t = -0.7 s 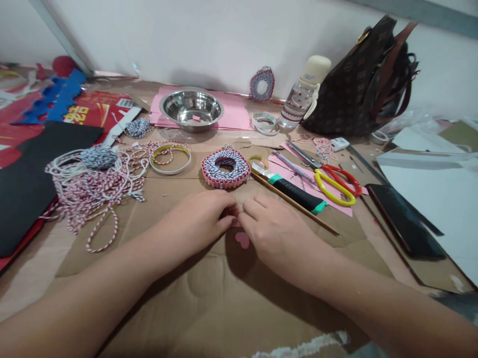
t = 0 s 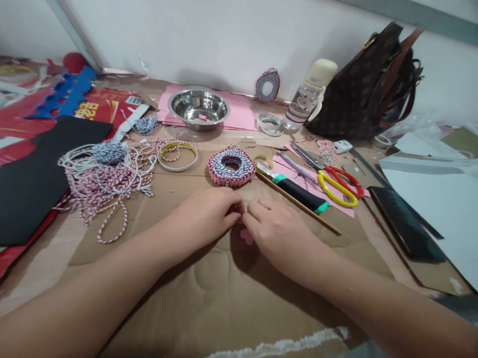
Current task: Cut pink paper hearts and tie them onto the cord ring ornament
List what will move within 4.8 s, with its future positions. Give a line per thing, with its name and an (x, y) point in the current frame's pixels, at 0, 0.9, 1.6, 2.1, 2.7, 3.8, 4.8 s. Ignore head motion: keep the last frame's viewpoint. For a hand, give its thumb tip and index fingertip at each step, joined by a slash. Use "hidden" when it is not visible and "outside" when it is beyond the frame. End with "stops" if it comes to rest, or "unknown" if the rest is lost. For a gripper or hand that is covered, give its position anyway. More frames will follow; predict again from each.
left hand: (236, 214)/(238, 218) (241, 214)/(241, 217) (240, 215)/(242, 219) (247, 207)/(243, 210) (245, 210)/(241, 211) stops
right hand: (250, 224)/(246, 227) (256, 216)/(250, 220) (265, 194)/(259, 203) (262, 203)/(256, 212) (252, 218)/(256, 222) (252, 226)/(254, 227) (253, 219)/(253, 230)

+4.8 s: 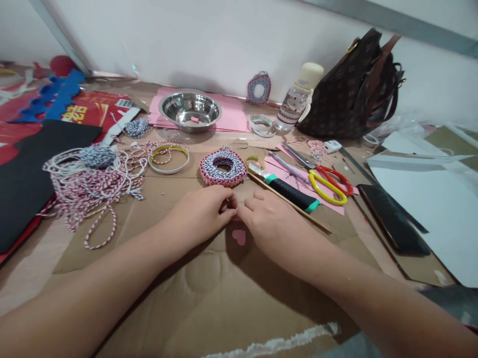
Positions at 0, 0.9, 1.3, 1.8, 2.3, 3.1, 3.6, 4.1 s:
left hand: (234, 209)/(233, 211) (235, 210)/(232, 213) (237, 212)/(234, 213) (234, 211)/(233, 213) (229, 210)/(233, 211) (243, 218)/(253, 215) (243, 216)/(241, 217) (241, 217)/(245, 215)
right hand: (244, 219)/(245, 230) (247, 219)/(243, 222) (245, 223)/(246, 229) (243, 223)/(243, 228) (240, 225)/(236, 222) (261, 198)/(257, 204) stops

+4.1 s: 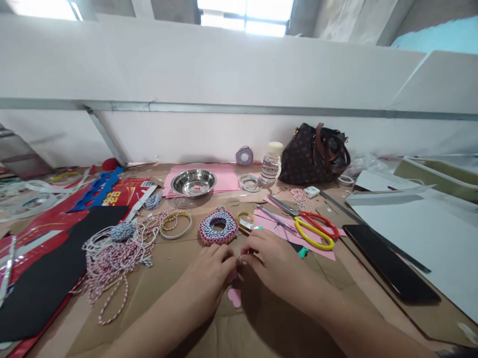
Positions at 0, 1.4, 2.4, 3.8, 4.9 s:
pink and blue-white cord ring ornament: (218, 227) (218, 227) (218, 227) (218, 227) (208, 246)
small pink paper heart: hidden (234, 271) (226, 272) (228, 281) (228, 281)
left hand: (234, 275)/(239, 272) (233, 271)/(241, 263) (226, 267)/(236, 268) (203, 230)/(207, 220) (195, 240)/(206, 216)
right hand: (247, 253)/(243, 259) (255, 234)/(249, 240) (249, 243)/(239, 240) (239, 239)/(232, 220) (243, 241)/(226, 227)

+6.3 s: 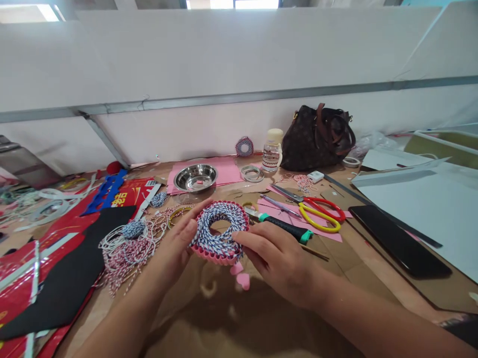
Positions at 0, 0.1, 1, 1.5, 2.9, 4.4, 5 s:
pink and blue-white cord ring ornament: (220, 231) (220, 231) (226, 217) (214, 230) (206, 220) (209, 224) (209, 224)
small pink paper heart: (237, 268) (237, 268) (237, 268) (237, 268) (237, 268) hidden (235, 245)
left hand: (199, 215)/(211, 201) (203, 217)/(210, 201) (213, 228)/(213, 207) (210, 234)/(210, 206) (206, 223)/(199, 202) (239, 270)/(249, 278) (237, 246)/(240, 237)
right hand: (245, 253)/(231, 239) (244, 254)/(231, 242) (244, 233)/(243, 218) (249, 245)/(238, 228) (254, 236)/(240, 217) (252, 237)/(245, 242) (247, 235)/(243, 234)

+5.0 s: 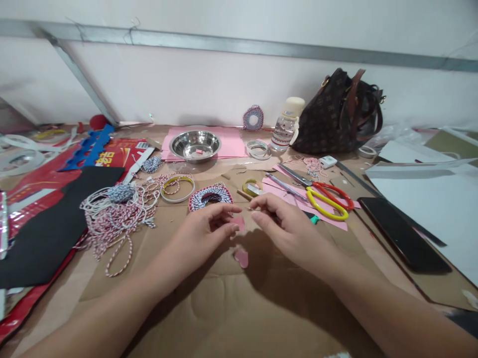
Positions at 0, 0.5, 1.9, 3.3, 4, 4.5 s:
small pink paper heart: (238, 223) (241, 217) (243, 217) (232, 209) (238, 226) (229, 241)
left hand: (240, 223)/(244, 214) (242, 215)/(240, 219) (241, 217)/(240, 220) (232, 200)/(228, 209) (240, 221)/(243, 226) (230, 234)/(236, 243)
right hand: (254, 213)/(249, 212) (252, 215)/(242, 218) (253, 223)/(253, 229) (252, 213)/(249, 217) (254, 217)/(249, 219) (241, 239)/(242, 245)

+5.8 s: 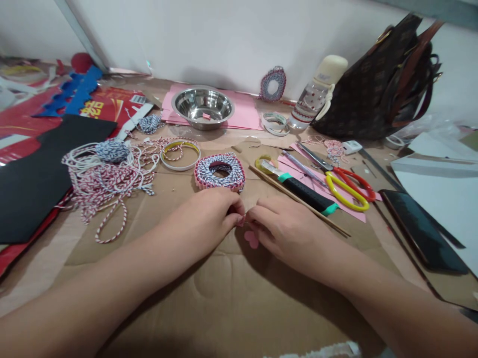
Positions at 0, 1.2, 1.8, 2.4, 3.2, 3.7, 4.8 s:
right hand: (252, 228)/(253, 238) (251, 231)/(248, 235) (254, 226)/(253, 237) (252, 232)/(241, 232) (253, 229)/(249, 233) (251, 234)/(240, 231) (252, 229)/(249, 231)

